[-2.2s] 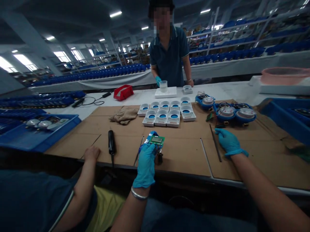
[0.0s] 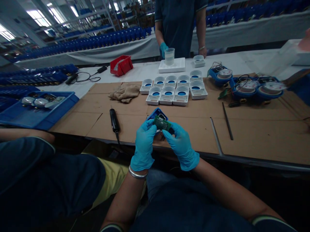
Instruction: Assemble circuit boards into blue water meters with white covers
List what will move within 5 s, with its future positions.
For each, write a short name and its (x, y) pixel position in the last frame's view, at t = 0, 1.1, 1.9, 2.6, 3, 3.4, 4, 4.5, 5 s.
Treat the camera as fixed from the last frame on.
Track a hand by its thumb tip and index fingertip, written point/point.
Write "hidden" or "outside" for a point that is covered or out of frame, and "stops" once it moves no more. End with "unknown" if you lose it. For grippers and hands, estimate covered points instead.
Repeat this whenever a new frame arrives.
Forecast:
green circuit board with display: (163, 124) (156, 122) (138, 122) (143, 123) (144, 123) (146, 122) (154, 121) (157, 119) (166, 118)
white meter cover with blue lid: (198, 90) (198, 90) (198, 90) (198, 90) (198, 90) (198, 90) (198, 98) (199, 104) (181, 125)
left hand: (159, 125)/(159, 121) (156, 127)/(156, 125) (135, 149)/(134, 143) (144, 145)/(147, 148) (146, 142)/(141, 151) (126, 134)/(130, 136) (154, 126)/(153, 121) (155, 124)/(156, 121) (164, 121)/(164, 123)
right hand: (164, 130)/(163, 124) (156, 126)/(155, 123) (165, 117)/(164, 112) (173, 122)/(170, 118) (173, 123)/(171, 119) (179, 120)/(176, 116) unknown

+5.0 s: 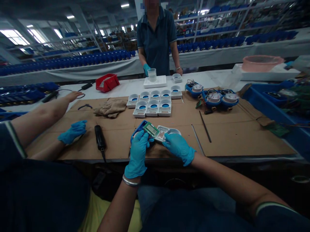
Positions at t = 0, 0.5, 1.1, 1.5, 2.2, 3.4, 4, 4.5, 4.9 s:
green circuit board with display: (151, 130) (156, 133) (162, 132) (164, 132) (165, 132) (169, 132) stops
white meter cover with blue lid: (166, 134) (168, 139) (168, 141) (169, 140) (169, 140) stops
thin black rod: (205, 126) (205, 126) (205, 126) (205, 126) (205, 126) hidden (177, 114) (181, 116) (183, 118)
left hand: (150, 132)/(150, 134) (156, 139)/(156, 132) (174, 150)/(171, 148) (172, 151)/(169, 150) (173, 152)/(170, 151) (166, 135)/(164, 137) (165, 134)/(164, 137) (165, 134)/(164, 137) (162, 133)/(163, 128)
right hand: (165, 139)/(165, 136) (159, 134)/(157, 132) (166, 134)/(164, 133) (167, 133)/(167, 134) (169, 133)/(169, 135) (198, 118)/(194, 116) (171, 119)/(171, 121) (172, 123)/(171, 126) (173, 124)/(173, 127)

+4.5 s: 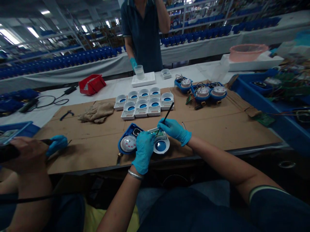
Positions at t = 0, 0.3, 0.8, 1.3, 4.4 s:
green circuit board with display: (159, 134) (157, 135) (155, 134) (132, 134) (98, 137)
blue water meter: (129, 141) (129, 141) (132, 137) (109, 140) (69, 150)
white meter cover with blue lid: (160, 142) (160, 142) (158, 142) (132, 142) (96, 145)
thin black rod: (166, 117) (168, 120) (180, 126) (145, 139) (111, 129)
left hand: (154, 136)/(153, 140) (150, 137)/(151, 131) (137, 141)/(132, 133) (112, 141)/(110, 138) (111, 163)/(111, 147)
right hand: (159, 125)/(159, 128) (161, 126)/(161, 129) (167, 131)/(165, 134) (138, 135)/(137, 137) (103, 135)/(104, 138)

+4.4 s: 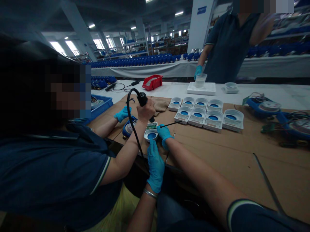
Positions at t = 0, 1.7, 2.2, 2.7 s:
thin black rod: (169, 124) (179, 106) (185, 114) hidden
right hand: (158, 127)/(157, 129) (165, 109)/(163, 111) (184, 110)/(178, 113) unknown

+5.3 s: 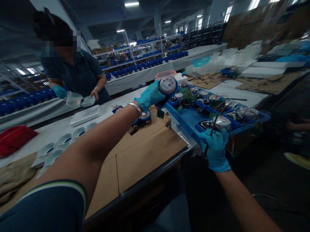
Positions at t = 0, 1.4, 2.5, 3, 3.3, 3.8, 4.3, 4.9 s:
thin black rod: (211, 135) (204, 138) (252, 191) (245, 197) (240, 202) (155, 211) (75, 199) (57, 198)
blue water meter: (167, 87) (149, 125) (143, 126) stops
blue water meter: (217, 125) (211, 125) (216, 126) (219, 127) (227, 114) (98, 155) (55, 195) outside
green circuit board with display: hidden hidden hidden hidden hidden (126, 178) (45, 208) (34, 203)
left hand: (165, 96)/(166, 82) (149, 128)/(149, 117) (215, 136)/(219, 126) (217, 134)/(219, 126) (221, 124)/(219, 118) (106, 159)/(116, 150) unknown
right hand: (201, 137)/(199, 136) (198, 138)/(196, 136) (235, 172)/(243, 162) unknown

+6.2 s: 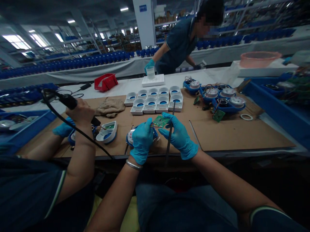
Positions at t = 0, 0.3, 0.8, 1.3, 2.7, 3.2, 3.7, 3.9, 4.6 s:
thin black rod: (170, 131) (175, 139) (183, 139) (177, 135) (183, 106) (189, 119) (167, 131) (164, 124) (167, 123)
blue water meter: (140, 137) (140, 137) (147, 136) (138, 133) (130, 137) (130, 137) (130, 137) (130, 137) (139, 134)
green circuit board with display: (161, 122) (164, 124) (169, 122) (163, 121) (152, 119) (152, 118) (152, 117) (153, 117) (160, 122)
white meter cover with blue lid: (176, 102) (176, 102) (176, 102) (176, 102) (176, 103) (181, 111) (162, 125) (161, 125) (165, 127)
left hand: (151, 127)/(151, 120) (155, 132)/(154, 122) (159, 139)/(152, 123) (147, 133)/(134, 123) (147, 127)/(147, 122) unknown
right hand: (159, 130)/(162, 115) (164, 133)/(164, 119) (170, 130)/(172, 117) (165, 127)/(165, 116) (182, 104)/(177, 102) (184, 115)/(184, 115) (162, 127)/(161, 125) (158, 124)/(155, 118) (164, 121)/(163, 123)

